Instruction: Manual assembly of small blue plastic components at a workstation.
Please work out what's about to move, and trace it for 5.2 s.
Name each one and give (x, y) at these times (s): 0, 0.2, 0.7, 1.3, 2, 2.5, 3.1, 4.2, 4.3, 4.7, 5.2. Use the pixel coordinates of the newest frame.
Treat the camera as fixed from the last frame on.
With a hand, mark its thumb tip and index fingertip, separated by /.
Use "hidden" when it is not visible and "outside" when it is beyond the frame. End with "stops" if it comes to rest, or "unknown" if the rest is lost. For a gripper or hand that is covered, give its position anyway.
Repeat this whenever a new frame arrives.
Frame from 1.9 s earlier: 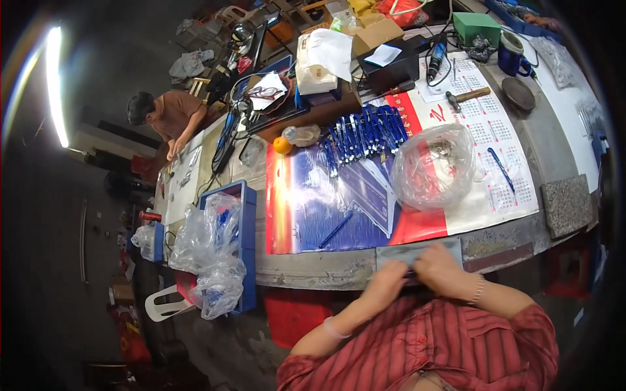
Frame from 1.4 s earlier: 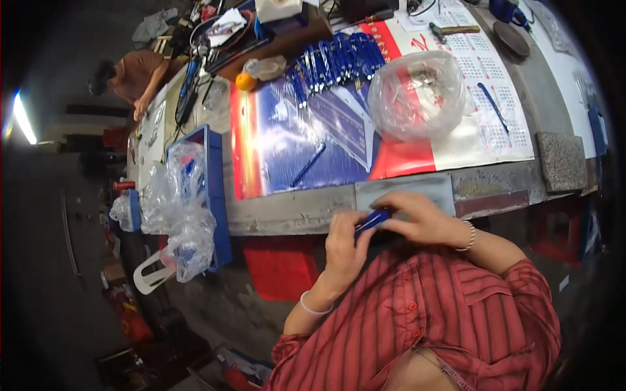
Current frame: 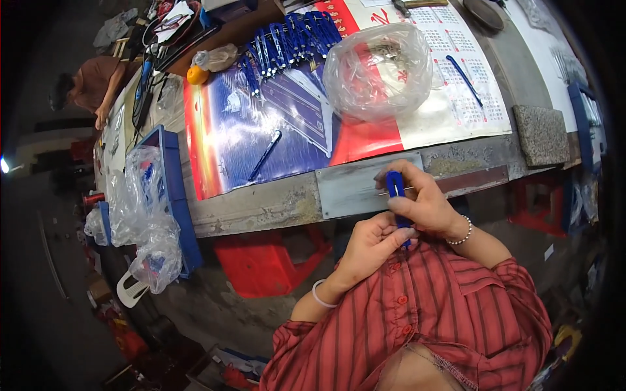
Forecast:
blue plastic handle assembly with metal pins: (398, 200) (402, 205) (403, 204) (404, 198) (400, 195) (401, 190) (392, 192) (408, 162) (411, 161) (405, 160) (352, 190)
left hand: (408, 232)/(413, 226) (410, 233)/(414, 227) (409, 231)/(412, 224) (412, 225)/(415, 222) (406, 224)/(410, 221) (406, 218)/(412, 213) (387, 199)/(386, 184) (403, 171)/(401, 159) (405, 170)/(404, 158) (401, 166)/(398, 154) (348, 200)/(346, 186)
right hand: (386, 187)/(394, 200) (396, 195)/(403, 198) (399, 204)/(398, 189) (398, 195)/(405, 190) (397, 185)/(403, 181) (396, 185)/(397, 179) (399, 197)/(395, 192) (416, 172)/(410, 165) (419, 172)/(414, 165) (413, 172)/(410, 165) (362, 204)/(361, 195)

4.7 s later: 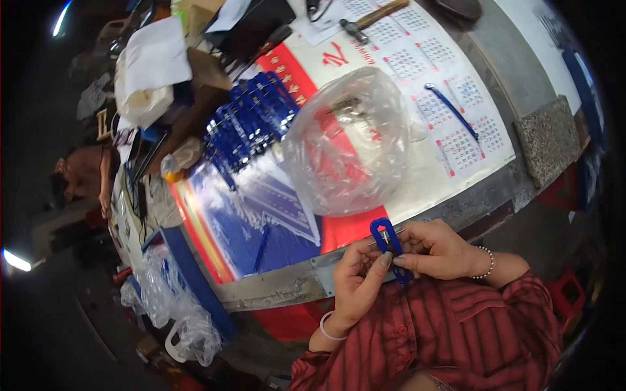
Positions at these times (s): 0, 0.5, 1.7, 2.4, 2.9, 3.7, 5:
blue plastic handle assembly with metal pins: (390, 249) (342, 286) (413, 281) (414, 258) (419, 260) (421, 263) (414, 271)
left hand: (387, 257)/(383, 243) (340, 296)/(336, 283) (411, 288)/(408, 277) (411, 267)/(408, 255) unknown
right hand: (399, 263)/(397, 253) (353, 298)/(352, 288) (421, 292)/(418, 282) (424, 269)/(418, 259) (427, 270)/(424, 261) (429, 273)/(423, 264) (417, 283)/(412, 272)

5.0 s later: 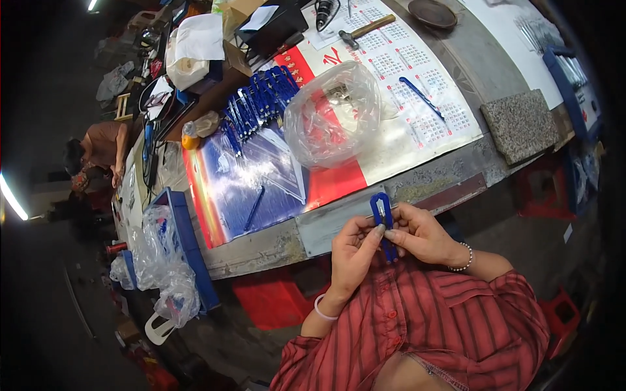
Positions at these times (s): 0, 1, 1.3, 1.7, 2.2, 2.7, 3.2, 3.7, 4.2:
blue plastic handle assembly with metal pins: (384, 224) (232, 153) (234, 136) (233, 143) hidden hidden hidden hidden hidden
blue plastic handle half: (254, 208) (254, 208) (254, 208) (254, 208) (254, 202) (323, 251) (329, 254) (340, 258) (339, 261)
small metal insert with pins: hidden hidden hidden hidden hidden hidden (365, 187) (351, 253) (352, 253)
left hand: (379, 230)/(378, 222) (222, 149)/(230, 149) (221, 123)/(226, 127) (224, 141)/(217, 143) (261, 206)/(256, 208) (326, 256)/(326, 247) (328, 244)/(334, 238) (331, 246)/(339, 235) (331, 251)/(338, 236)
right hand: (387, 234)/(383, 225) (388, 215)/(386, 206) (393, 213)/(393, 210) (392, 215)/(392, 213) (386, 180)/(384, 173) (349, 100)/(337, 95) (366, 193)/(359, 182) (351, 265)/(349, 250) (352, 265)/(351, 251)

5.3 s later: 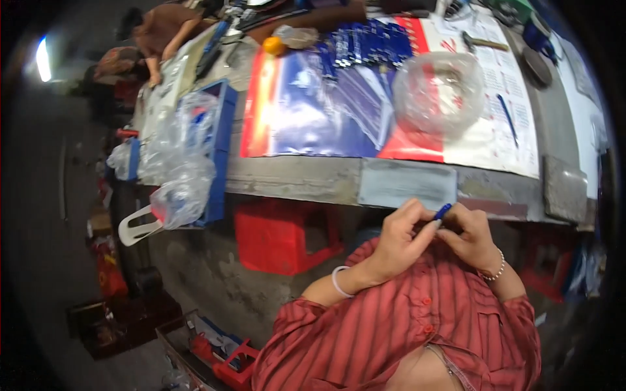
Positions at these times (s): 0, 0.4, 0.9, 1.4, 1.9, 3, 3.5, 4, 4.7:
blue plastic handle half: (439, 214) (446, 224) (447, 225) (450, 230) (453, 228) (422, 208) (443, 195) (437, 206) (439, 207)
blue plastic handle half: (509, 119) (509, 119) (509, 119) (509, 119) (509, 119) (502, 110) (478, 208) (467, 217) (462, 216)
small metal insert with pins: hidden hidden (446, 219) (445, 222) hidden (436, 224) (464, 203) (456, 206) (453, 208)
left hand: (434, 222)/(434, 219) (442, 230)/(440, 223) (443, 232)/(440, 226) (448, 236)/(444, 229) (451, 236)/(448, 228) (432, 213)/(427, 211) (460, 206)/(462, 194) (457, 213)/(455, 199) (452, 211)/(450, 203)
right hand: (440, 233)/(446, 221) (443, 233)/(451, 224) (446, 230)/(452, 212) (443, 234)/(445, 212) (445, 237)/(444, 221) (508, 118)/(510, 115) (488, 184)/(475, 186) (479, 190)/(465, 189) (463, 198)/(460, 202)

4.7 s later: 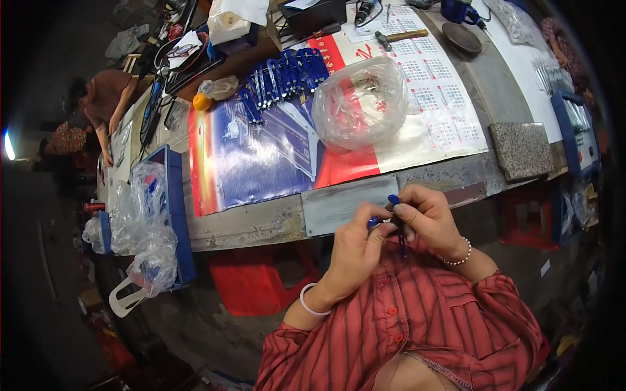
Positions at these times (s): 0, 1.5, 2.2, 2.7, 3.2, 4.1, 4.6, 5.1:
blue plastic handle half: (374, 224) (374, 243) (342, 226) (371, 224) (377, 231) (360, 225) (382, 238) (365, 232)
blue plastic handle half: (399, 225) (373, 211) (400, 211) (399, 221) (393, 229) (404, 232) (393, 184) (404, 175)
small metal insert with pins: (388, 220) hidden (364, 216) (389, 218) hidden hidden hidden (382, 222)
left hand: (388, 223)/(384, 215) (383, 237)/(385, 230) (365, 223)/(360, 213) (390, 223)/(386, 215) (394, 226)/(389, 218) (378, 224)/(372, 216) (379, 228)/(380, 223) (381, 229)/(373, 220)
right hand: (397, 206)/(396, 210) (389, 205)/(369, 197) (410, 214)/(406, 205) (411, 189)/(396, 188) (409, 200)/(399, 198) (396, 198)/(382, 195) (388, 220)/(386, 217) (416, 185)/(403, 199)

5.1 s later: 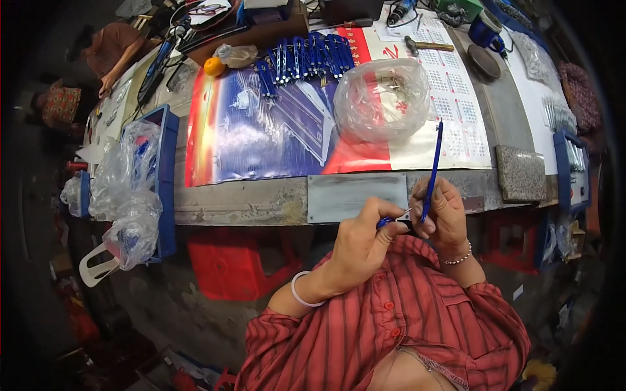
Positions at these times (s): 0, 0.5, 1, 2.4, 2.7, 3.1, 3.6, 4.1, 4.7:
blue plastic handle half: (384, 223) (395, 223) (398, 227) (333, 226) (349, 223) (380, 218) (370, 227) (373, 231) (375, 230)
blue plastic handle half: (433, 173) (429, 178) (428, 179) (393, 201) (389, 211) (410, 208) (419, 200) (405, 232) (401, 235)
left hand: (401, 223)/(394, 212) (411, 222)/(407, 218) (403, 225)/(400, 216) (389, 236)/(391, 229) (381, 229)/(390, 221) (393, 224)/(389, 215) (384, 228)/(380, 219) (397, 231)/(391, 222) (395, 230)/(390, 223)
right hand: (438, 185)/(422, 197) (429, 200)/(411, 202) (422, 202)/(409, 203) (405, 198)/(389, 180) (416, 197)/(385, 202) (404, 216)/(400, 213) (424, 193)/(419, 188) (420, 203)/(404, 208) (415, 211)/(402, 212)

